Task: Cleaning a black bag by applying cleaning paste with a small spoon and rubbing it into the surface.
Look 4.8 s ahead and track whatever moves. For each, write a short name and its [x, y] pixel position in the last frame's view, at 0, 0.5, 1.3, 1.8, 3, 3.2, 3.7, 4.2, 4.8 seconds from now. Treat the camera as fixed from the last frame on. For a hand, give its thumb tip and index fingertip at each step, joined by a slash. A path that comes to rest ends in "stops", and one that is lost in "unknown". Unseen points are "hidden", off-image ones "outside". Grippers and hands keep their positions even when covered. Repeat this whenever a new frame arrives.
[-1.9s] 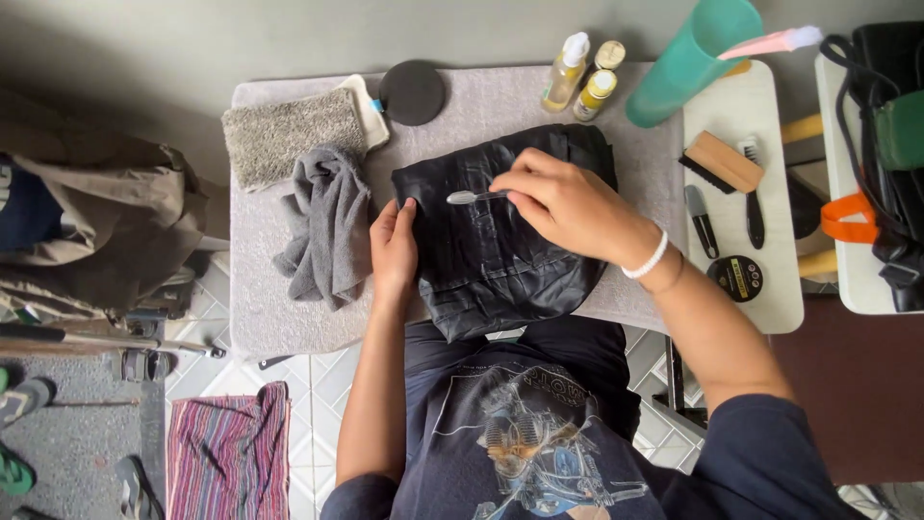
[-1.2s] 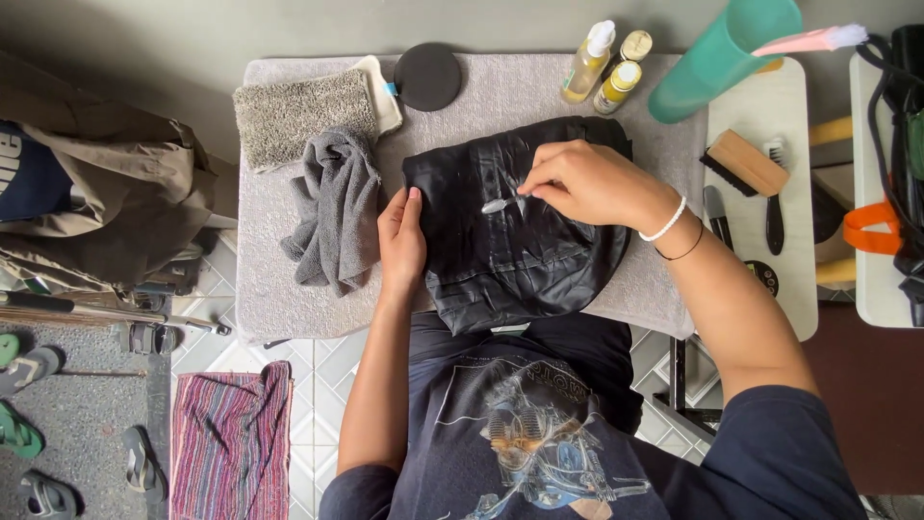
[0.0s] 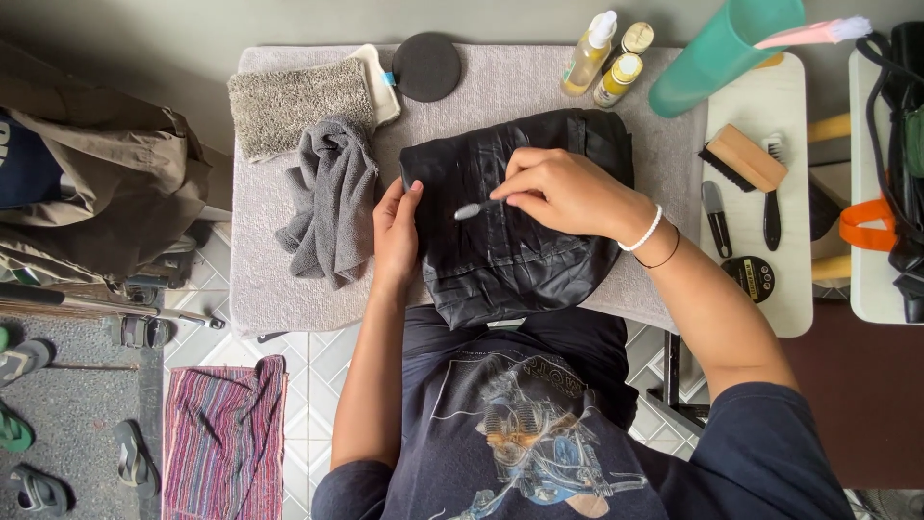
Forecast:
clear toothbrush with grey head: [500, 201] [487, 218] [475, 247] [517, 232] [502, 159] [477, 161] [459, 175] [452, 154] [483, 163]
left hand: [414, 182]/[424, 173] [403, 185]/[414, 175] [394, 230]/[422, 223] [415, 236]/[419, 219] [397, 169]/[415, 177] [386, 162]/[420, 160] [382, 160]/[419, 156] [381, 160]/[417, 155] [387, 164]/[417, 161]
right hand: [513, 205]/[498, 205] [499, 211]/[485, 212] [489, 234]/[478, 241] [527, 229]/[520, 235] [516, 164]/[502, 162] [489, 163]/[476, 161] [467, 161]/[458, 166] [456, 158]/[450, 165] [488, 155]/[483, 160]

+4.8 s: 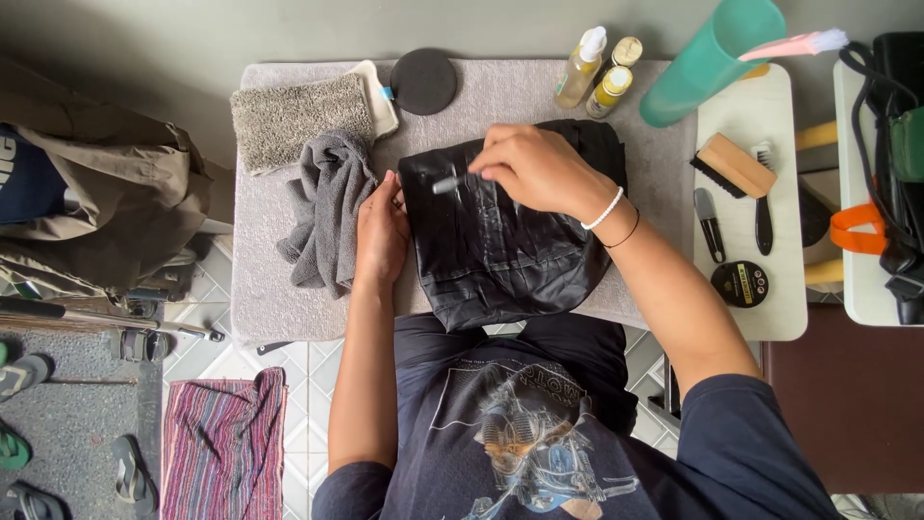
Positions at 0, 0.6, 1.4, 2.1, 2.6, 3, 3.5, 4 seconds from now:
clear toothbrush with grey head: [478, 175] [508, 162] [525, 183] [517, 214] [523, 214] [526, 231] [523, 258] [534, 236]
left hand: [384, 177]/[413, 173] [403, 184]/[412, 170] [402, 185]/[411, 170] [404, 187]/[411, 171] [405, 188]/[410, 171] [408, 189]/[411, 171] [419, 193]/[412, 168] [424, 199]/[410, 167]
right hand: [483, 167]/[478, 171] [514, 169]/[511, 182] [531, 192]/[527, 201] [526, 201]/[522, 213] [533, 221]/[522, 231] [534, 237]/[524, 249] [530, 250]/[525, 265] [539, 248]/[525, 253]

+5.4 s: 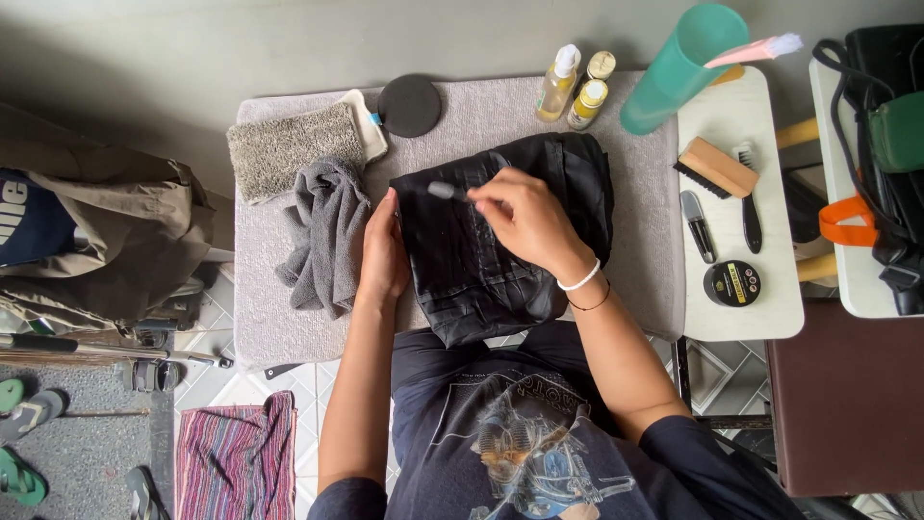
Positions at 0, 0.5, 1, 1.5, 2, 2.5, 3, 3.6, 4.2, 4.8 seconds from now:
clear toothbrush with grey head: [476, 196] [453, 189] [447, 183] [439, 186] [451, 201] [467, 222] [500, 218] [505, 214] [505, 218] [516, 204]
round black sponge pad: [409, 105] [409, 105] [409, 105] [409, 105] [409, 105] [409, 105] [409, 105] [409, 105] [411, 105] [431, 199]
left hand: [393, 190]/[407, 182] [374, 195]/[406, 183] [370, 195]/[407, 180] [364, 197]/[409, 183] [363, 197]/[411, 183] [373, 197]/[408, 183] [407, 200]/[411, 183] [399, 239]/[373, 204] [425, 141]/[411, 95] [424, 191]/[413, 159]
right hand: [482, 206]/[471, 203] [457, 199]/[452, 204] [454, 190]/[452, 199] [441, 190]/[447, 204] [455, 207]/[459, 218] [468, 214]/[466, 222] [502, 221]/[498, 227] [509, 218]/[499, 211] [508, 224]/[502, 211] [518, 213]/[512, 192]

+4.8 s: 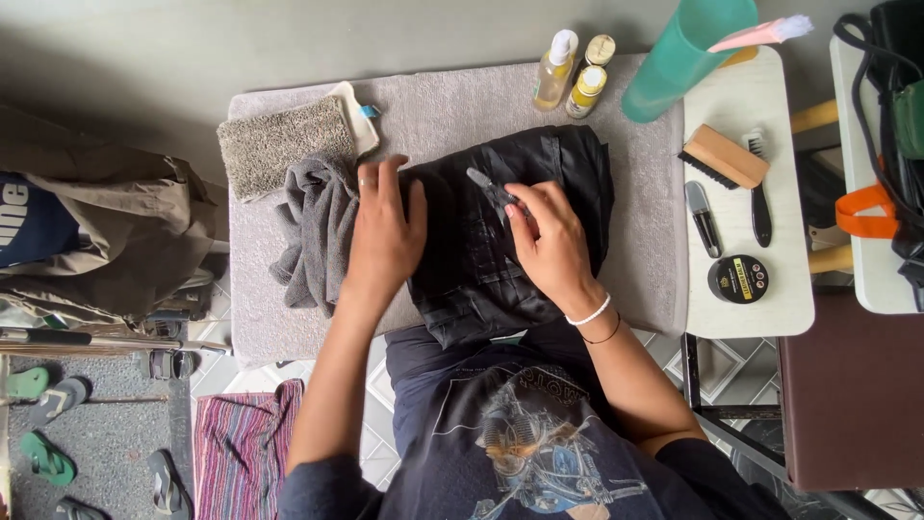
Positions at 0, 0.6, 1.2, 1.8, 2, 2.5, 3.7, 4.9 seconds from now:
clear toothbrush with grey head: [508, 201] [539, 175] [541, 202] stops
round black sponge pad: [422, 196] [422, 210] [434, 205] [448, 212] [450, 209] [448, 229] [455, 259] [492, 261]
left hand: [415, 189]/[403, 156] [427, 227]/[381, 198] [393, 187]/[401, 168] [444, 172]/[438, 189] [454, 173]/[446, 186] [456, 172]/[459, 189] [444, 174]/[453, 182] [457, 187]/[452, 167]
right hand: [511, 209]/[505, 187] [520, 200]/[524, 170] [433, 240]/[417, 202] [442, 237]/[426, 208] [444, 233]/[427, 211] [446, 240]/[429, 232] [488, 257]/[445, 243] [500, 270]/[477, 257]

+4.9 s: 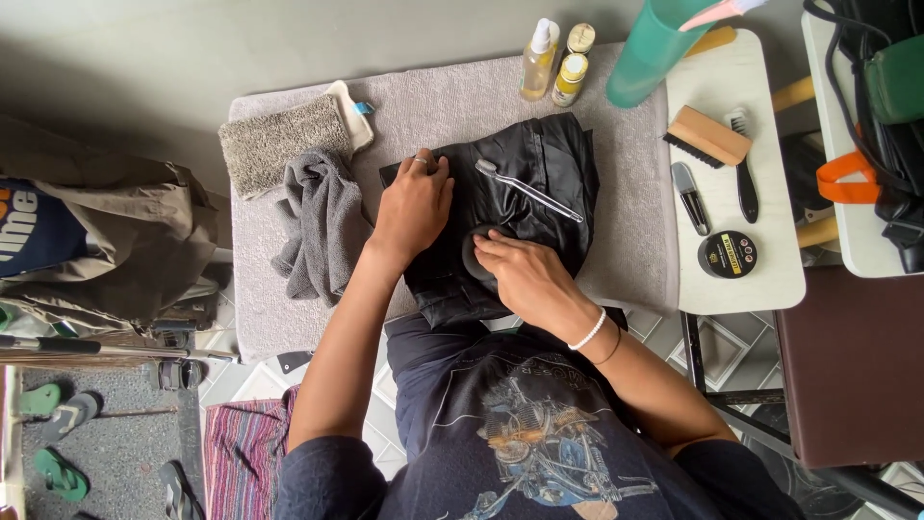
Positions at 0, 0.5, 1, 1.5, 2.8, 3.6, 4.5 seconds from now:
round black sponge pad: [488, 251] [495, 248] [490, 238] [500, 255] [434, 275] [421, 267] [468, 258]
left hand: [450, 180]/[445, 162] [415, 181]/[421, 163] [465, 200]/[476, 177] [444, 204]/[457, 177] [391, 180]/[396, 177] [389, 181]/[392, 177] [451, 247]/[461, 233]
right hand: [496, 260]/[473, 248] [515, 229]/[491, 236] [492, 239]/[474, 227] [522, 255]/[494, 253] [452, 268]/[433, 282] [435, 271]/[413, 276] [481, 271]/[453, 254]

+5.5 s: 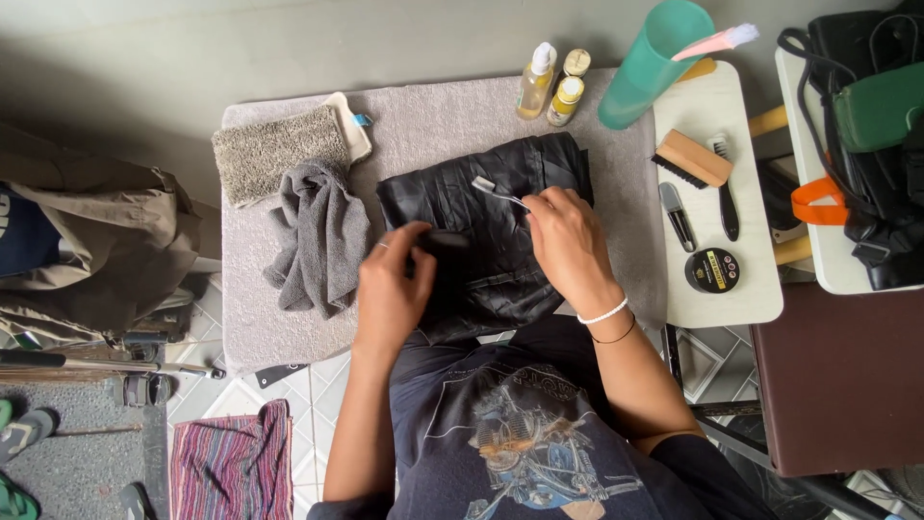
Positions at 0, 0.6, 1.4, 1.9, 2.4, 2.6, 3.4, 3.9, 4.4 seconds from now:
clear toothbrush with grey head: [520, 202] [533, 189] [637, 103] [705, 47] [703, 49] [735, 25] [680, 216] [547, 185] [543, 203]
round black sponge pad: [442, 241] [446, 236] [442, 208] stops
left hand: [419, 253]/[433, 235] [462, 210]/[452, 186] [449, 173]/[438, 179] [451, 174]/[447, 164] [452, 174]/[449, 167] [452, 174]/[448, 167] [444, 175]/[446, 174] stops

